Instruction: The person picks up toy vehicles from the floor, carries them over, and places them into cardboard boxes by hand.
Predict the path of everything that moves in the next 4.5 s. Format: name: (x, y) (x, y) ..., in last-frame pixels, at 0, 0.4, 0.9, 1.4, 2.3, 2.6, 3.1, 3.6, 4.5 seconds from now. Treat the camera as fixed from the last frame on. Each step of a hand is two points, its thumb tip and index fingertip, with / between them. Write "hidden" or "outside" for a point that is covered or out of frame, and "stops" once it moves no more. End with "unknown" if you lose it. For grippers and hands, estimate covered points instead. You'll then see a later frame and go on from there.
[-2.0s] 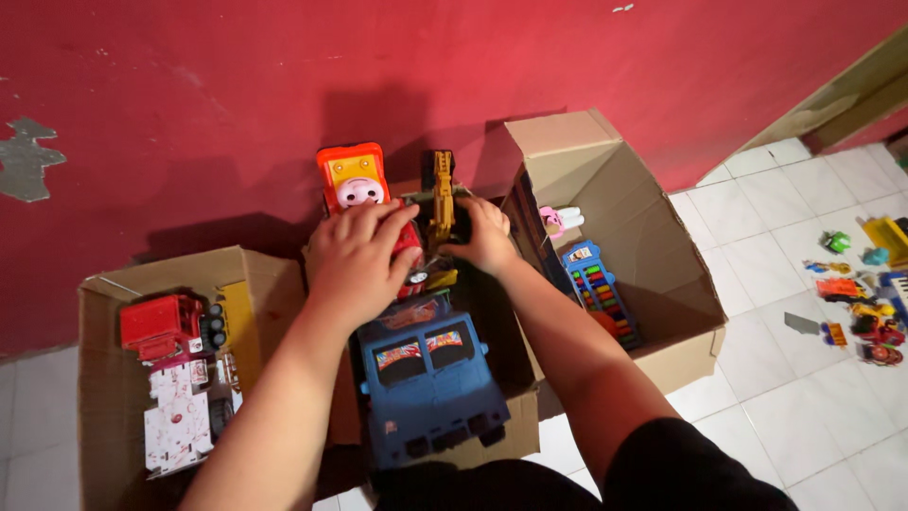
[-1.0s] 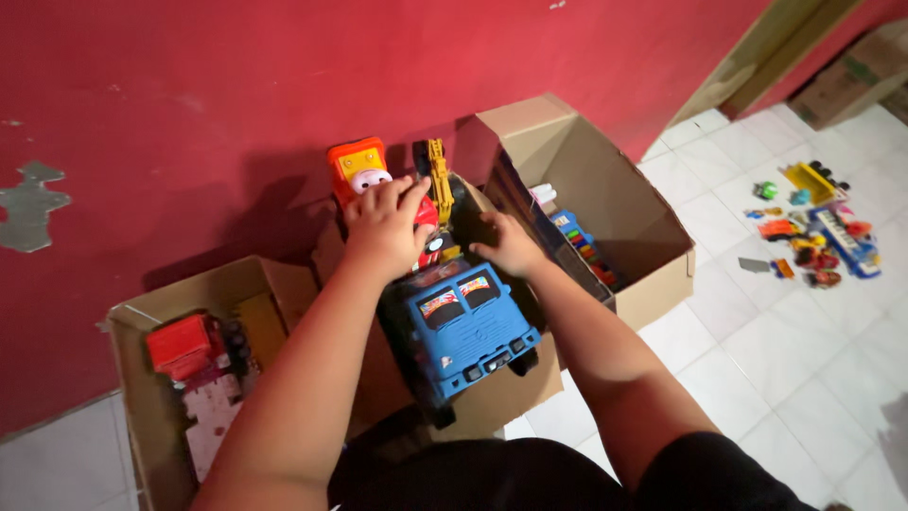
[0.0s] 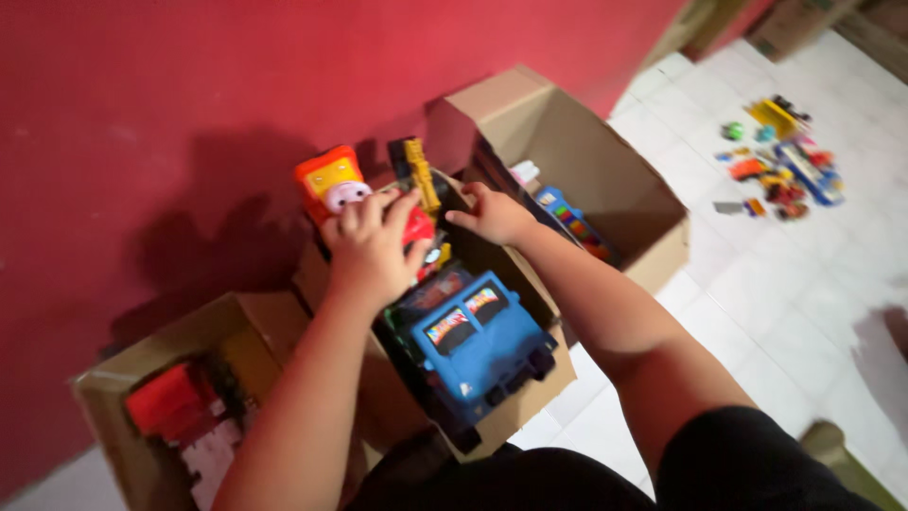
left hand: (426, 246)/(415, 195) (437, 227)/(415, 187) (632, 244)/(602, 210) (676, 175)/(635, 139) (600, 183)/(568, 179) (604, 183)/(576, 183) (614, 172)/(583, 178) (527, 191)/(515, 210) (501, 218)/(481, 256)
right hand: (451, 218)/(468, 190) (563, 265)/(569, 229) (749, 275)/(746, 240) (789, 239)/(780, 217) (728, 97)/(708, 89) (667, 71)/(644, 68) (574, 86)/(546, 87) (472, 147)/(448, 157) (423, 193)/(407, 216)

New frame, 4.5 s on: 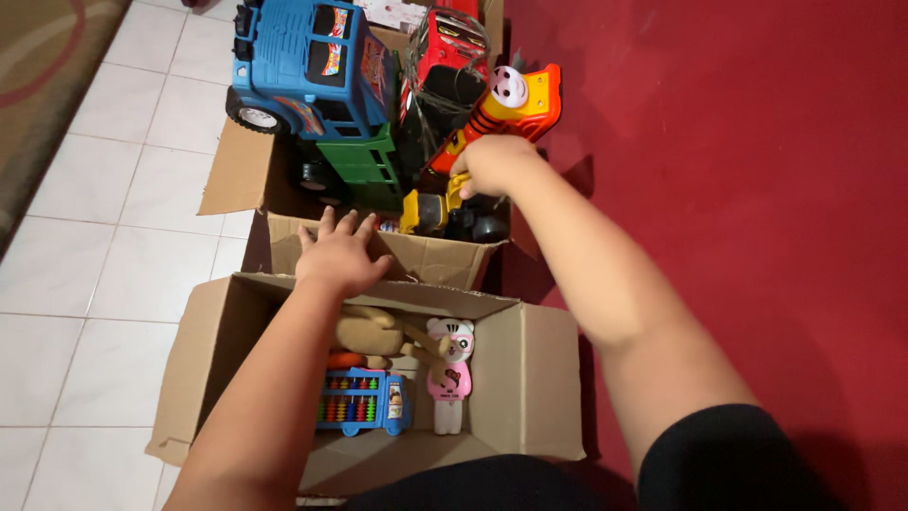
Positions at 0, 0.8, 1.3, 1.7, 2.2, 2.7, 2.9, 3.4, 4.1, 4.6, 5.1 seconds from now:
yellow toy excavator: (451, 209) (478, 203) (494, 185) (491, 182) (492, 178) (478, 181) (478, 181) hidden hidden hidden hidden
left hand: (388, 261)/(370, 213) (390, 261)/(370, 214) (389, 260)/(370, 212) (390, 259)/(371, 211) (386, 251)/(370, 214) (333, 297)/(325, 263) (220, 421)/(202, 386) outside outside outside outside
right hand: (467, 200)/(457, 175) (437, 206)/(418, 196) (438, 203)/(438, 201) (440, 207)/(420, 190) (454, 238)/(426, 196) (433, 302)/(409, 259) (342, 374)/(308, 333) outside outside outside outside

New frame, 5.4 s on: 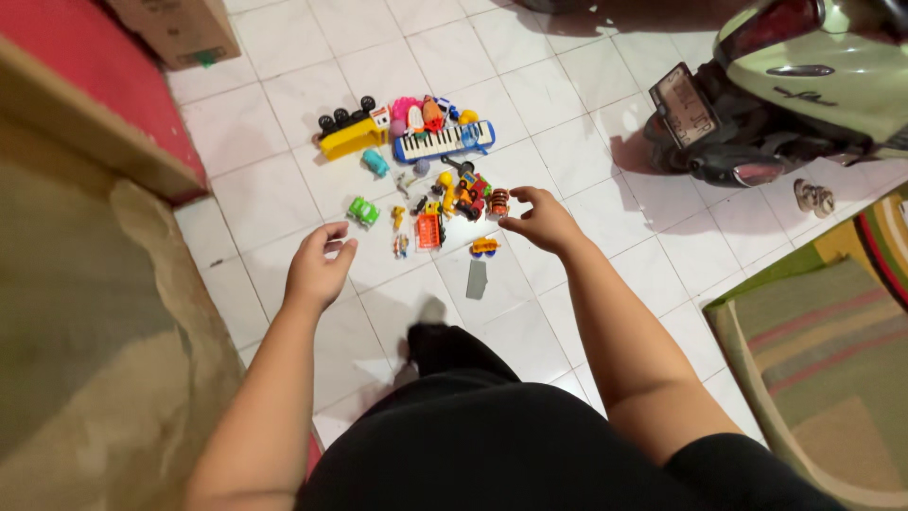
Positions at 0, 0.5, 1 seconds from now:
left hand: (354, 244)/(344, 228) (327, 120)/(320, 110) (317, 56)/(314, 48)
right hand: (500, 223)/(514, 192) (457, 113)/(471, 99) (447, 76)/(463, 68)

